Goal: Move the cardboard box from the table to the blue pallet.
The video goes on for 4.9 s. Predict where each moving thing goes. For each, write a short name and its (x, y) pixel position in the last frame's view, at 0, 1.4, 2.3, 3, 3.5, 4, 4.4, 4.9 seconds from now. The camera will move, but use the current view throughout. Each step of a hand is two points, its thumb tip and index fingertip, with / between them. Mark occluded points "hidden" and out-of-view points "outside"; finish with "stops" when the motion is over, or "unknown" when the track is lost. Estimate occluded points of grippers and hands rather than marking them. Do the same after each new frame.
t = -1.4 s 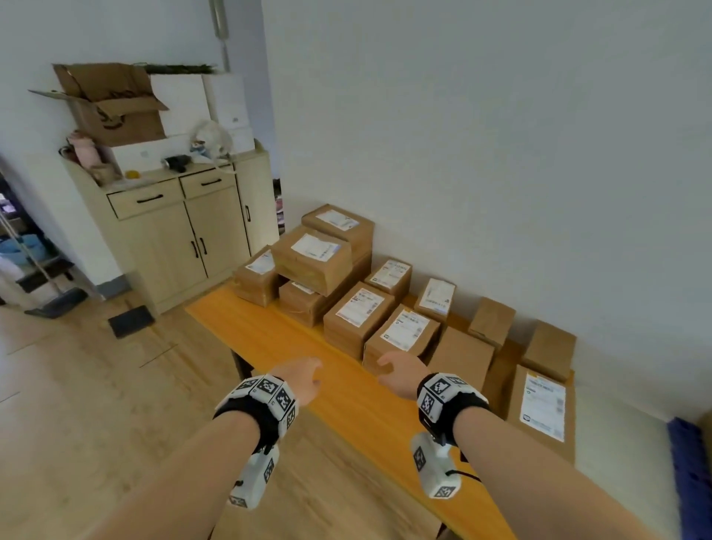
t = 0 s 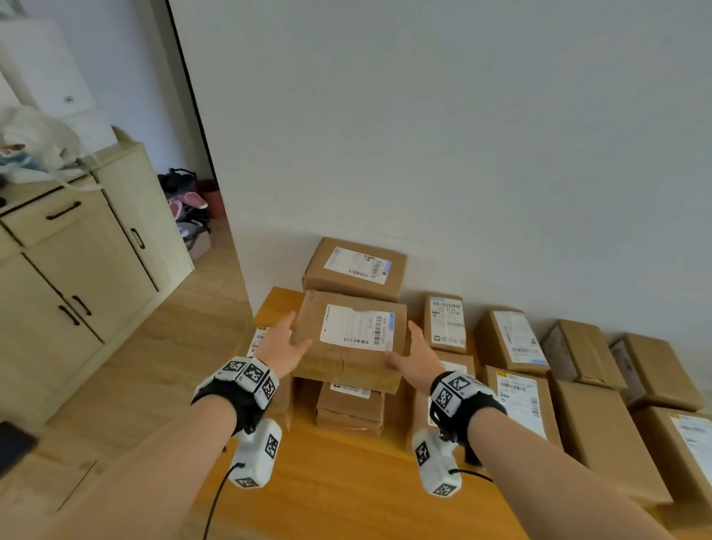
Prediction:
taped cardboard box with white label: (349, 337) (429, 412) outside outside outside outside outside outside
left hand: (311, 339)/(295, 308) (386, 392)/(386, 353) outside outside outside outside outside outside
right hand: (385, 354)/(405, 322) (477, 455)/(525, 434) outside outside outside outside outside outside

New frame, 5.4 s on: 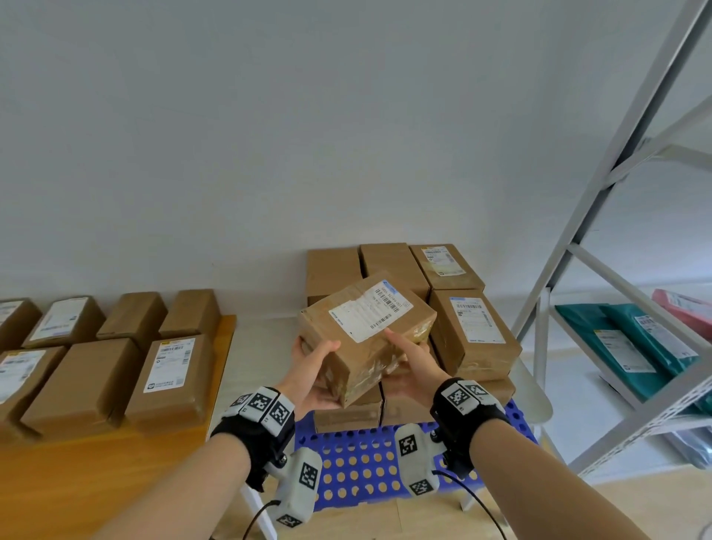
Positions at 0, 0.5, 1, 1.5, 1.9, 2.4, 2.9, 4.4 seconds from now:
taped cardboard box with white label: (366, 332) (367, 350) (367, 358) (382, 357) (381, 354) (387, 342) (404, 332) (422, 341)
left hand: (342, 346)/(314, 333) (327, 348)/(324, 342) (343, 357)/(343, 336) (362, 368)/(349, 333) (371, 400)/(358, 344) (378, 389)/(370, 343) (400, 379)/(388, 336) (217, 421)/(213, 407)
right hand: (378, 337)/(403, 335) (390, 355)/(404, 344) (394, 359)/(409, 342) (404, 356)/(415, 342) (401, 353)/(416, 330) (384, 384)/(388, 347) (414, 382)/(407, 343) (277, 385)/(271, 365)

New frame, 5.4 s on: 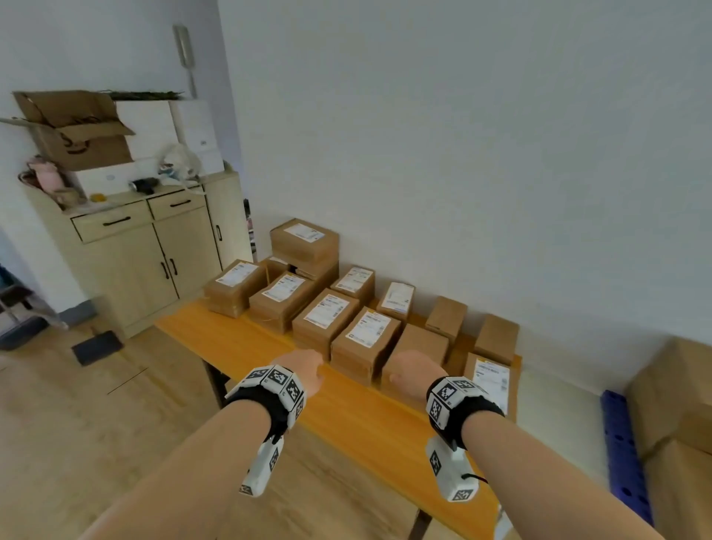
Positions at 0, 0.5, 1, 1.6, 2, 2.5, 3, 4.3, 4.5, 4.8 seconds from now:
wide cardboard box with white and blue label: (305, 242) (305, 242) (305, 242) (305, 242) (305, 242) (309, 246) (324, 253) (499, 431) (574, 465) (677, 493)
left hand: (323, 371)/(321, 357) (273, 315)/(277, 303) (261, 269)/(264, 265) (267, 229)/(270, 222) (281, 224)/(283, 225) (283, 228)/(287, 229) (296, 233)/(303, 234) (454, 383)/(468, 367) (522, 402)/(529, 387) (621, 425)/(611, 411)
right hand: (390, 372)/(391, 365) (323, 313)/(324, 301) (307, 269)/(310, 261) (304, 243)/(323, 236) (311, 243)/(329, 242) (313, 244)/(334, 248) (327, 255)/(348, 258) (511, 479)/(573, 507) (599, 519)/outside outside

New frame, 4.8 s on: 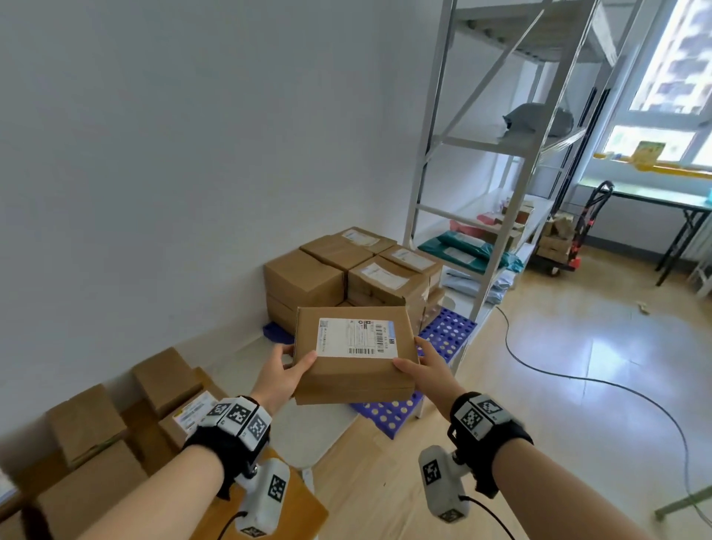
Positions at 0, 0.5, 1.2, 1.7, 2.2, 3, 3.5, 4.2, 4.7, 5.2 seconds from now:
wide cardboard box with white and blue label: (355, 352) (364, 304) (359, 289) (350, 282) (353, 291) (362, 323) (358, 330) (356, 322) (356, 310) (356, 306)
left hand: (317, 351)/(302, 347) (341, 302)/(325, 304) (358, 298)/(334, 308) (367, 301)/(340, 310) (388, 306)/(332, 326) (372, 330)/(348, 320) (366, 339)/(342, 334) (357, 327)/(337, 323) (366, 323)/(347, 312) (367, 320)/(348, 311)
right hand: (393, 357)/(409, 335) (401, 300)/(409, 285) (399, 261)/(391, 248) (400, 273)/(394, 266) (392, 288)/(382, 280) (398, 308)/(382, 292) (388, 319)/(378, 293) (377, 328)/(359, 310) (389, 321)/(372, 301) (390, 317)/(374, 295)

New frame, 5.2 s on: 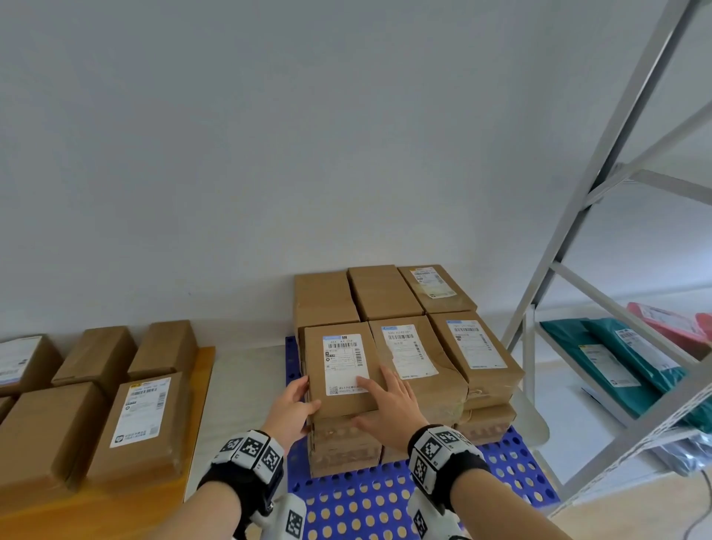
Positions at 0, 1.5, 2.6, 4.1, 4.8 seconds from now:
small cardboard box with yellow-marked label: (141, 425) (141, 425) (137, 417) (304, 370) (438, 275)
left hand: (319, 403)/(313, 375) (95, 490)/(90, 464) (105, 455)/(105, 434) (268, 392)/(256, 352) (413, 283)/(399, 265)
right hand: (352, 416)/(358, 373) (170, 447)/(187, 410) (154, 451)/(182, 408) (332, 385)/(343, 335) (460, 280)/(460, 261)

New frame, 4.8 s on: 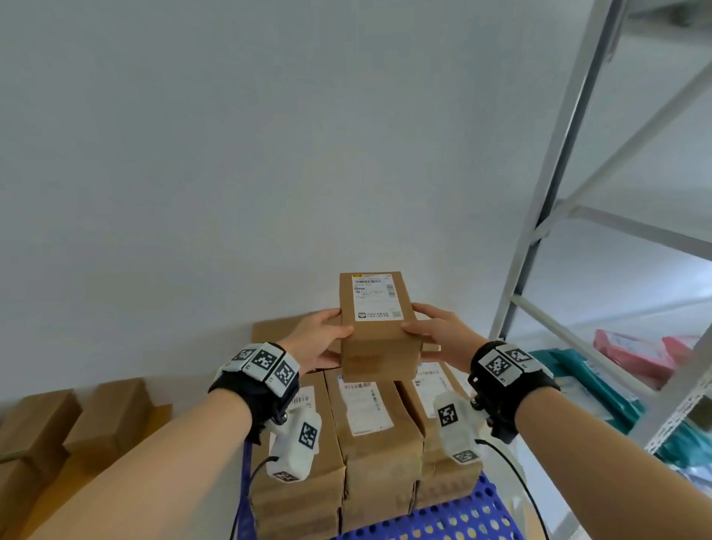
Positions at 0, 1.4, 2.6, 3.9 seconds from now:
small cardboard box with yellow-marked label: (378, 323) (413, 301) (433, 331) hidden
left hand: (354, 333)/(345, 313) (391, 316)/(377, 304) (278, 444)/(274, 409) outside
right hand: (402, 326)/(405, 306) (420, 311)/(418, 296) (348, 419)/(337, 378) outside

